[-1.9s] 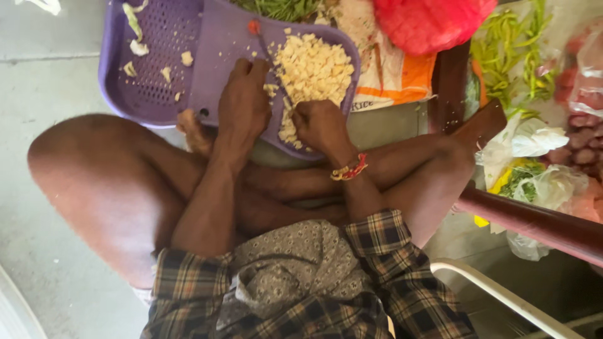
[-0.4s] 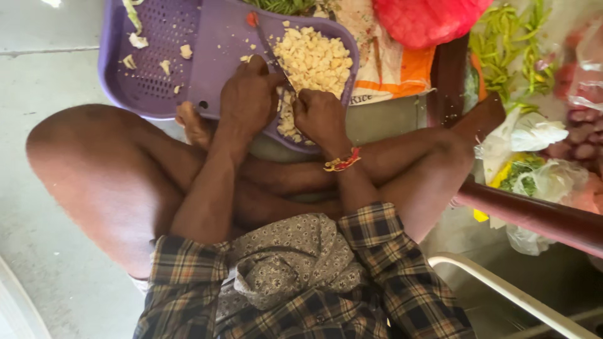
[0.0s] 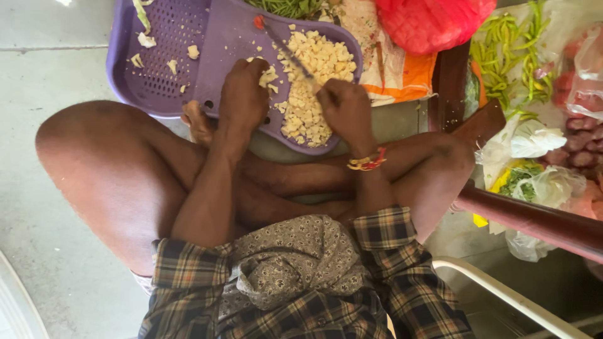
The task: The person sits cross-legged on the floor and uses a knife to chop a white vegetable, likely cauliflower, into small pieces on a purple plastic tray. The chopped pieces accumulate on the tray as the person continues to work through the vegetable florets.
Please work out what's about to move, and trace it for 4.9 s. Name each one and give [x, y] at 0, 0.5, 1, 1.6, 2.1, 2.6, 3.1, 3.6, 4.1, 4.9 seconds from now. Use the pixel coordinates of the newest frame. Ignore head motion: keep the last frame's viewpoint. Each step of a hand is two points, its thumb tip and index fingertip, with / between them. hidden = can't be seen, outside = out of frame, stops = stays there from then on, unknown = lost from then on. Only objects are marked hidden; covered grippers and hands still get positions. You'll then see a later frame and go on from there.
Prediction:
knife with red tip pivot: [298, 65] [274, 74] [274, 71] [285, 76] [277, 77] [281, 76] [273, 79] [280, 72] [277, 75] [287, 71]
left hand: [262, 86]/[266, 63] [257, 77]/[258, 60] [252, 79]/[257, 53] [265, 88]/[271, 68] [262, 82]/[265, 70] [261, 81]/[264, 69] [264, 77]/[262, 64] [256, 78]/[264, 65] [263, 84]/[267, 70] [266, 77]/[267, 59]
right hand: [317, 89]/[323, 97] [283, 106]/[291, 113] [285, 107]/[291, 113] [299, 105]/[305, 111] [290, 111]/[296, 117] [296, 108]/[300, 116] [280, 116]/[282, 118] [293, 107]/[304, 116] [288, 110]/[296, 118] [302, 105]/[308, 111]

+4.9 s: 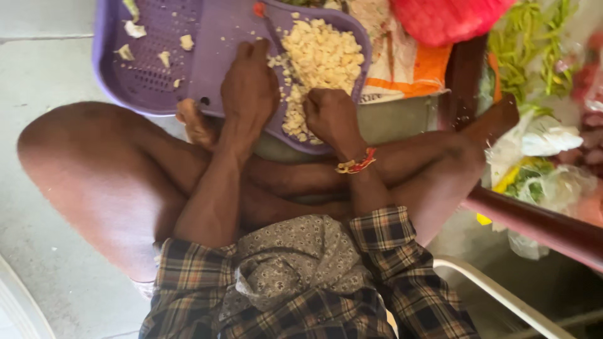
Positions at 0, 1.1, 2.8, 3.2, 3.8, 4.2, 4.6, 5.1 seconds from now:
knife with red tip pivot: [287, 64] [314, 55] hidden hidden [282, 70] [277, 63] [274, 68] [296, 60]
large cauliflower floret: hidden hidden hidden [332, 7] [269, 80] [270, 77] [294, 80] [294, 80]
left hand: [265, 71]/[266, 52] [322, 111]/[317, 78] unknown
right hand: [304, 100]/[310, 106] [338, 80]/[344, 88] [324, 111]/[313, 93] [316, 103]/[312, 102] [295, 105]/[295, 97] [289, 99]/[286, 94] [282, 109]/[283, 105] [314, 93]/[316, 92]

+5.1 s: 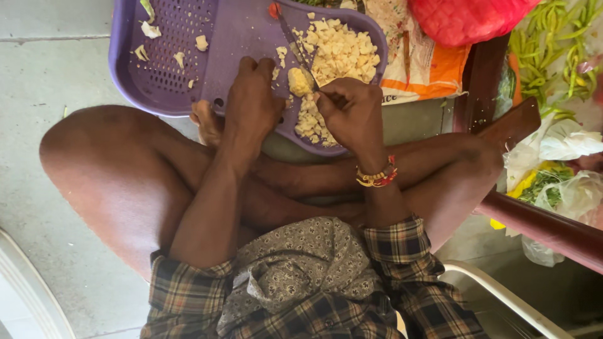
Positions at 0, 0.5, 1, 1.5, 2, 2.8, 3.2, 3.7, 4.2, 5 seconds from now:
knife with red tip pivot: [302, 63] [289, 70] [305, 69] [293, 70] [294, 73] [303, 71] [298, 71] [285, 73] [296, 72] [313, 69]
large cauliflower floret: [300, 82] [275, 82] [288, 83] [288, 81] [284, 81] [277, 56] [265, 47] stops
cauliflower stem piece: hidden hidden hidden hidden hidden [297, 78] [285, 86] [279, 85] [281, 84] [289, 87]
left hand: [281, 102]/[273, 65] [276, 95]/[276, 63] [284, 91]/[287, 60] [285, 96]/[288, 60] [286, 98]/[289, 79] [284, 86]/[290, 71] [272, 88]/[279, 79] [273, 89]/[277, 80] [279, 93]/[282, 67] [301, 92]/[294, 83]
right hand: [319, 96]/[321, 95] [301, 105]/[303, 104] [320, 95]/[322, 96] [304, 105]/[306, 105] [304, 100]/[304, 97] [316, 96]/[316, 99] [310, 100]/[312, 103] [292, 107]/[294, 108] [307, 105]/[310, 108] [328, 93]/[330, 93]

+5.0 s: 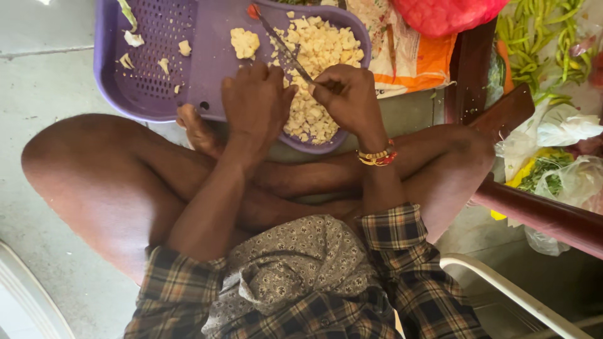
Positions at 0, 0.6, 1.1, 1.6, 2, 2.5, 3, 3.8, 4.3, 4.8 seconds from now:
knife with red tip pivot: [295, 63] [278, 66] [275, 66] [287, 63] [274, 68] [294, 59] [293, 62] [280, 65] stops
cauliflower stem piece: [272, 82] [278, 84] [280, 89] [284, 84] [282, 85] [280, 86] hidden hidden hidden hidden
left hand: [285, 87]/[277, 78] [272, 87]/[273, 81] [277, 91]/[279, 83] [280, 89]/[277, 81] [279, 96]/[275, 84] [275, 91]/[274, 85] [284, 78]/[278, 79] [277, 79]/[275, 75] stops
right hand: [312, 87]/[314, 87] [292, 101]/[294, 99] [291, 101]/[295, 102] [302, 94]/[304, 94] [280, 94]/[288, 96] [311, 86]/[313, 87] [310, 90]/[312, 93] [298, 98]/[300, 99] [291, 94]/[295, 96] [288, 85]/[292, 88]

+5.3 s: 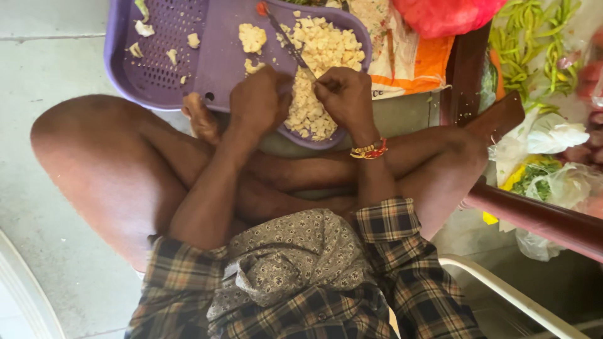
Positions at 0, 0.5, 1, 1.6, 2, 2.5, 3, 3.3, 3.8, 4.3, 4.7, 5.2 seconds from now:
knife with red tip pivot: [299, 58] [301, 63] [290, 62] [288, 66] [284, 69] [293, 63] [292, 64] [300, 61] [289, 64] [284, 68] [304, 63] [295, 62]
large cauliflower floret: [252, 38] [252, 38] [252, 38] [252, 38] [252, 38] [252, 38] [252, 38] [252, 38] [281, 72] [261, 69] [273, 72] [289, 75]
left hand: [285, 96]/[285, 80] [243, 61]/[238, 40] [261, 78]/[268, 69] [271, 80]/[278, 73] [273, 76]/[277, 59] [264, 67]/[265, 53] [279, 85]/[284, 73] [252, 57]/[242, 23] [272, 78]/[274, 55] [257, 75]/[255, 55] [284, 76]/[290, 69] [281, 75]/[282, 72]
right hand: [315, 85]/[319, 87] [317, 85]/[321, 88] [303, 91]/[305, 94] [298, 94]/[301, 96] [296, 100]/[297, 102] [307, 94]/[308, 95] [311, 92]/[313, 92] [317, 85]/[322, 88] [301, 96]/[305, 99] [294, 102]/[297, 105] [321, 85]/[324, 88] [309, 85]/[310, 87]

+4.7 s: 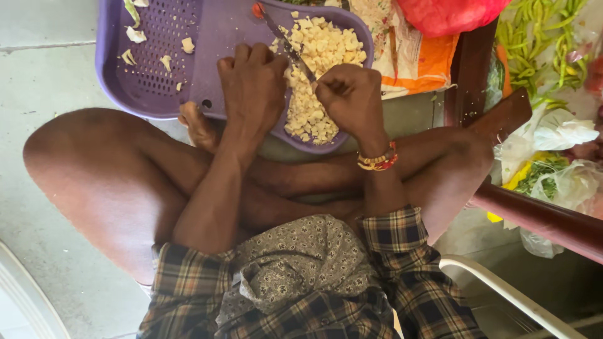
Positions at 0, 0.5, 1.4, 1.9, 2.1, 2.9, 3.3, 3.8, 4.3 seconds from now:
knife with red tip pivot: [298, 60] [289, 59] [280, 66] [273, 66] [280, 60] [284, 62] [275, 66] [289, 61] [282, 57]
large cauliflower floret: [267, 69] [284, 73] hidden hidden hidden [282, 72] [266, 76] [246, 81] [253, 70]
left hand: [278, 74]/[284, 66] [274, 73]/[276, 70] [265, 78]/[271, 75] [264, 78]/[267, 70] [269, 80]/[270, 65] [272, 77]/[273, 73] [270, 76]/[268, 71] [249, 89]/[239, 60] [243, 78]/[250, 55]
right hand: [317, 83]/[320, 86] [304, 83]/[305, 85] [292, 93]/[292, 94] [282, 98]/[286, 99] [298, 97]/[302, 100] [303, 95]/[306, 99] [284, 95]/[287, 95] [306, 89]/[309, 90] [294, 91]/[299, 93]

